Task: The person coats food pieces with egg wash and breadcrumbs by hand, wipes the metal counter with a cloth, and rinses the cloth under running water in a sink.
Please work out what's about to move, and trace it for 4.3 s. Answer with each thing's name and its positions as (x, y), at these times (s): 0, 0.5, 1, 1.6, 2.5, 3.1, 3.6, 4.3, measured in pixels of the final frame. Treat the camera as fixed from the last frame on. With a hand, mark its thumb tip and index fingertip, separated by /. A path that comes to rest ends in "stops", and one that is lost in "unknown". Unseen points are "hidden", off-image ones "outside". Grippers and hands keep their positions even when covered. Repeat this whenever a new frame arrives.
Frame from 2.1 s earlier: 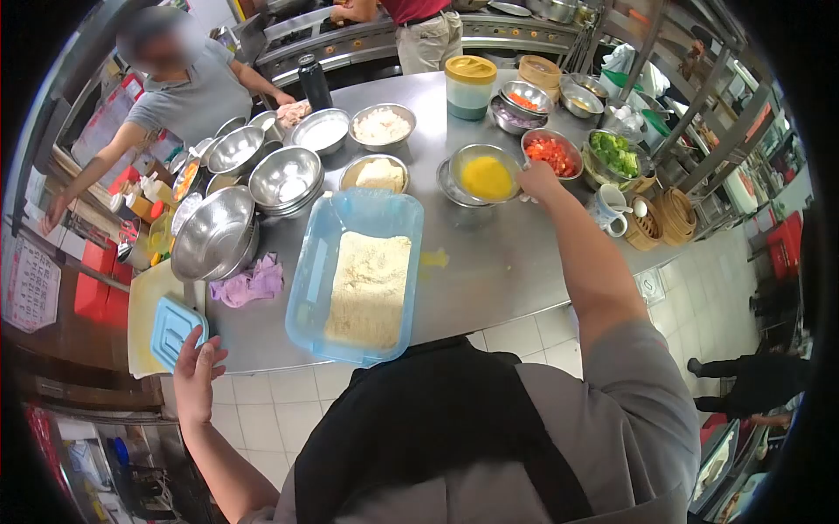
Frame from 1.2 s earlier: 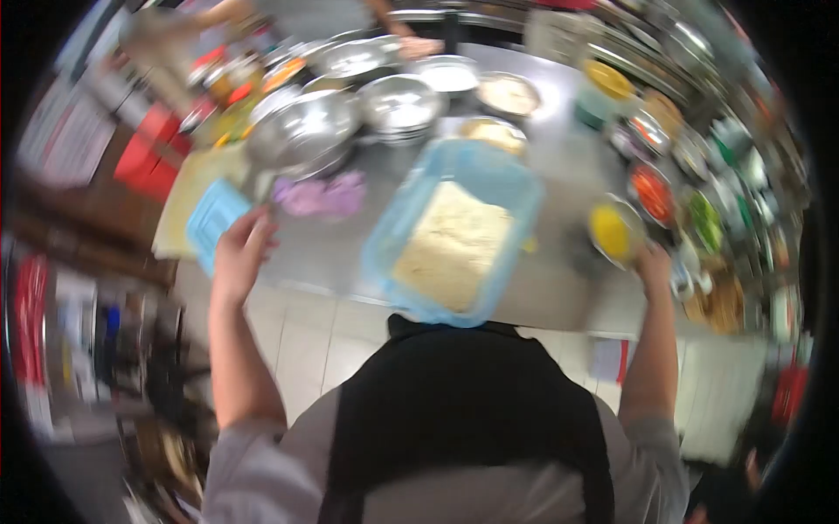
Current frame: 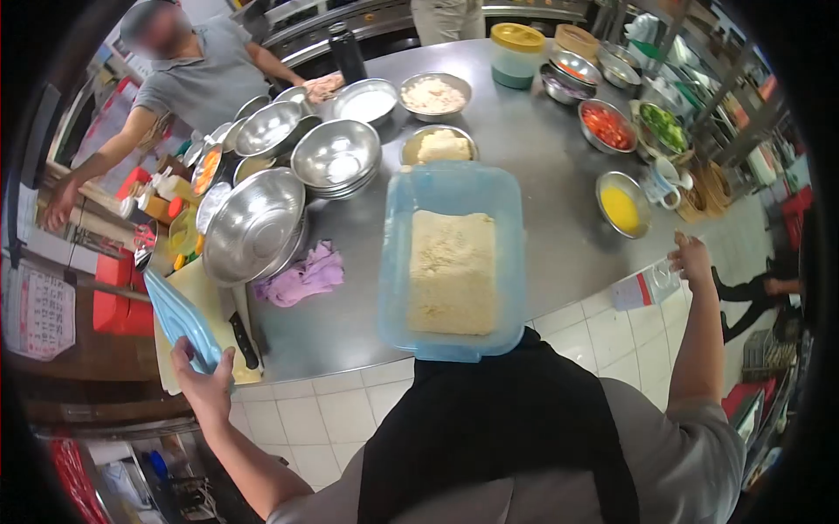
light blue plastic lid: (184, 322) (454, 245) (495, 261) (476, 261) (459, 260) (471, 254) (481, 250) (430, 241)
left hand: (228, 353)/(185, 338) (449, 351)/(459, 275) (488, 365)/(510, 293) (467, 360)/(488, 314) (449, 358)/(441, 296) (440, 366)/(458, 321) (473, 356)/(472, 324) (413, 165)/(405, 162)
right hand: (678, 233)/(677, 242) (691, 261)/(687, 257) (684, 287)/(681, 282) (675, 303)/(675, 291) (674, 328)/(675, 316) (665, 331)/(668, 317) (662, 333)/(666, 318) (669, 353)/(672, 341)

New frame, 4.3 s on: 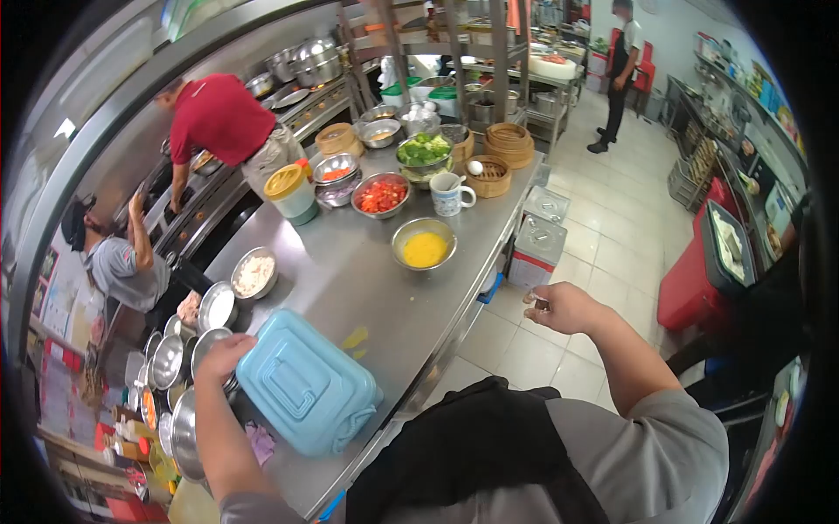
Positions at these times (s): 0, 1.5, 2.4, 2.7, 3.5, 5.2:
light blue plastic lid: (304, 381) (293, 401) outside outside (384, 466) hidden
translucent blue tub of breadcrumbs: (324, 393) (322, 404) outside outside (398, 463) hidden
purple cloth: (260, 443) (260, 443) (260, 443) (260, 443) hidden (297, 457)
left hand: (252, 342)/(252, 341) (248, 389)/(215, 391) outside outside (379, 478)/(372, 487) (320, 465)/(294, 460)
right hand: (530, 315)/(531, 301) (545, 195)/(542, 194) (535, 259)/(537, 259) (569, 310)/(574, 307) (583, 320)/(588, 316) (606, 325)/(604, 325)

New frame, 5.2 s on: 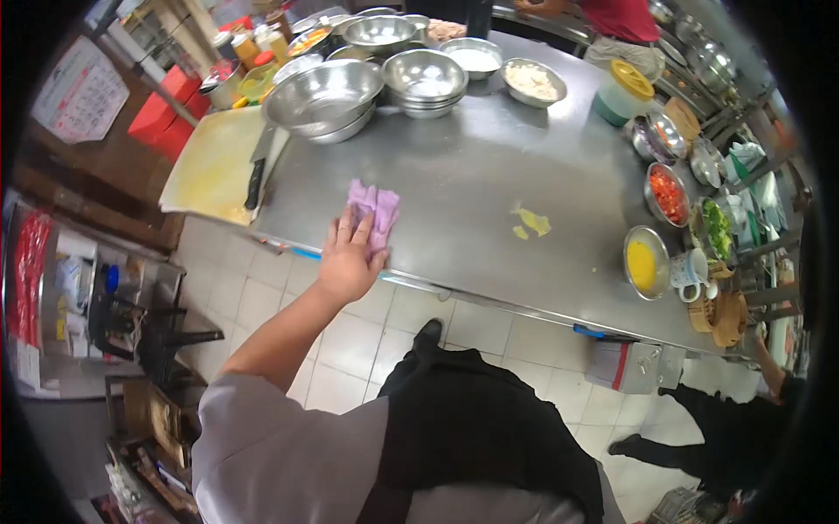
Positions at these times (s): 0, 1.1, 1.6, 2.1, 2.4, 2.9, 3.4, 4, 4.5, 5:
steel bowl of beaten egg: (645, 263) (645, 263) (645, 263) (645, 265) (652, 256) (649, 253) (639, 253) (713, 173) (698, 176) (683, 184)
purple cloth: (372, 212) (530, 184) (562, 226) (563, 223) (566, 220) (567, 222) (571, 222) (571, 218) stops
left hand: (375, 241)/(365, 210) (559, 167)/(565, 168) (560, 246)/(570, 216) (565, 248)/(569, 215) stops
right hand: (573, 465)/(572, 464) (510, 519)/(512, 518) (537, 503)/(536, 505) (637, 304)/(653, 303) (640, 283)/(652, 291) (662, 280)/(659, 288) (673, 272)/(665, 270) (738, 183)/(732, 182) (716, 184)/(713, 187) (705, 200)/(708, 193)

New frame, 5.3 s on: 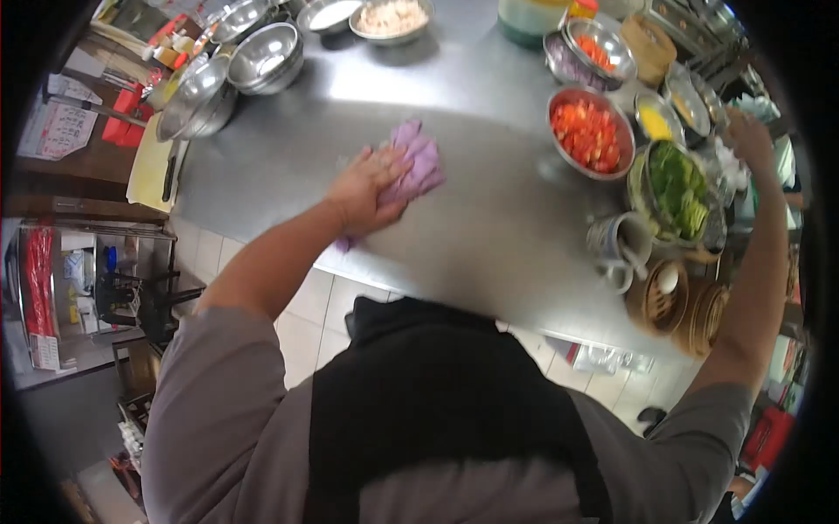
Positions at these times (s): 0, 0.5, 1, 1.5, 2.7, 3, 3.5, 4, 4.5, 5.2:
purple cloth: (406, 164) (456, 217) (459, 231) (499, 137) (323, 91) (194, 184) (429, 192) (217, 185) (184, 168) (338, 43)
left hand: (398, 205)/(409, 163) (438, 256)/(461, 223) (470, 194)/(483, 200) (506, 162)/(516, 148) (328, 105)/(320, 83) (210, 187)/(192, 176) (414, 219)/(432, 207) (212, 213)/(212, 200) (196, 178)/(184, 163) (359, 49)/(347, 34)
right hand: (729, 134)/(727, 123) (738, 412)/(754, 381) outside (517, 523)/(524, 520) (527, 462)/(536, 455) (525, 438)/(535, 426) (487, 459)/(499, 451) (409, 439)/(422, 430) (354, 415)/(368, 406) (452, 488)/(467, 481)

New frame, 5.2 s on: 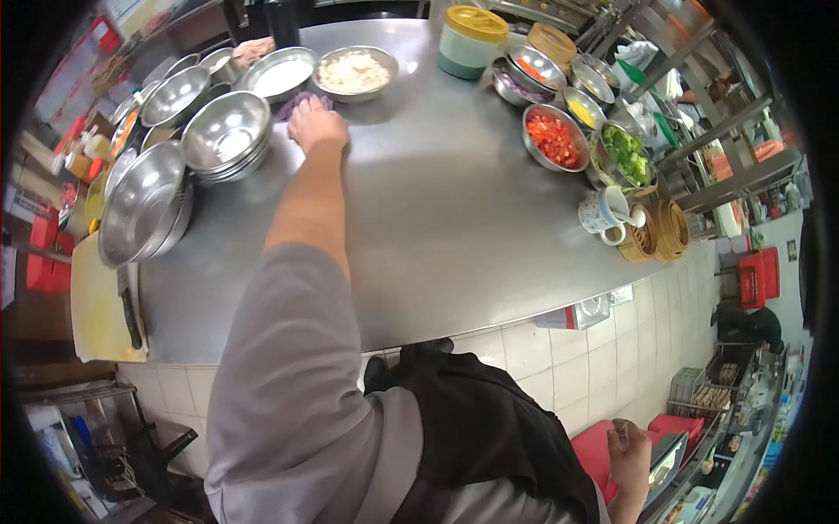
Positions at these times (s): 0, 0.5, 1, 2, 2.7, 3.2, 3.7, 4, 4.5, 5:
purple cloth: (302, 107) (406, 111) (439, 89) (537, 282) (432, 298) hidden hidden hidden (696, 297) (709, 287)
left hand: (328, 111)/(308, 97) (415, 127)/(422, 109) (441, 105)/(444, 84) (503, 308)/(527, 288) (435, 320)/(422, 307) (556, 285)/(549, 284) (629, 342)/(622, 339) (648, 328)/(641, 323) (698, 296)/(696, 291) (703, 306)/(700, 303)
right hand: (614, 434)/(616, 424) (621, 385)/(623, 375) (579, 463)/(580, 459) (570, 507)/(571, 502) (626, 489)/(624, 488) (662, 455)/(660, 455) (702, 429)/(700, 431) (708, 423)/(706, 425) (690, 427)/(687, 429) (698, 410)/(695, 411)

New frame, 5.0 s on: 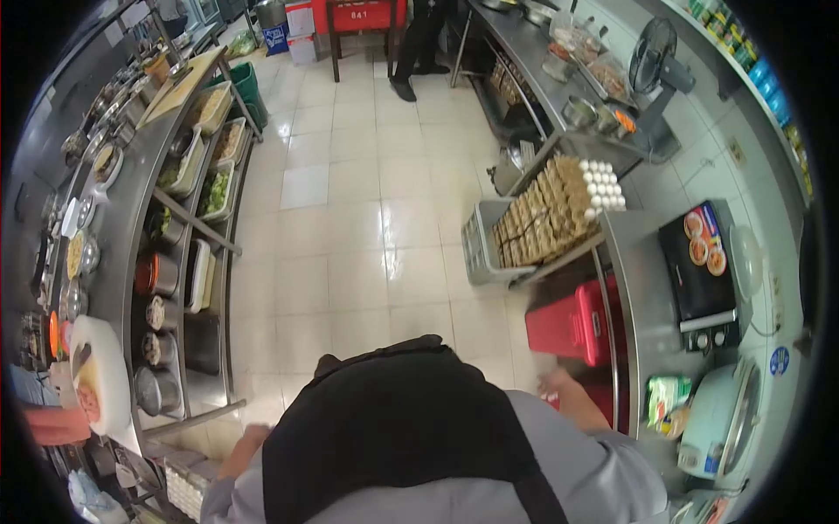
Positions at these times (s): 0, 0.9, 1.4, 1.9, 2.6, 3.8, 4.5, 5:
purple cloth: (242, 354) (244, 189) hidden hidden (306, 28) outside (486, 2) (512, 4)
steel bowl of potato and carrot chunks: (501, 4) (501, 4) (501, 4) (501, 4) (501, 4) outside outside outside
left hand: (272, 427)/(270, 427) (241, 179)/(243, 185) (226, 205)/(222, 214) (237, 141)/(235, 149) (302, 24)/(306, 25) outside/(494, 0) outside/(496, 4) outside/(516, 2)
right hand: (539, 373)/(536, 381) (445, 92)/(440, 98) (413, 75)/(409, 80) (353, 8)/(347, 12) outside outside outside outside

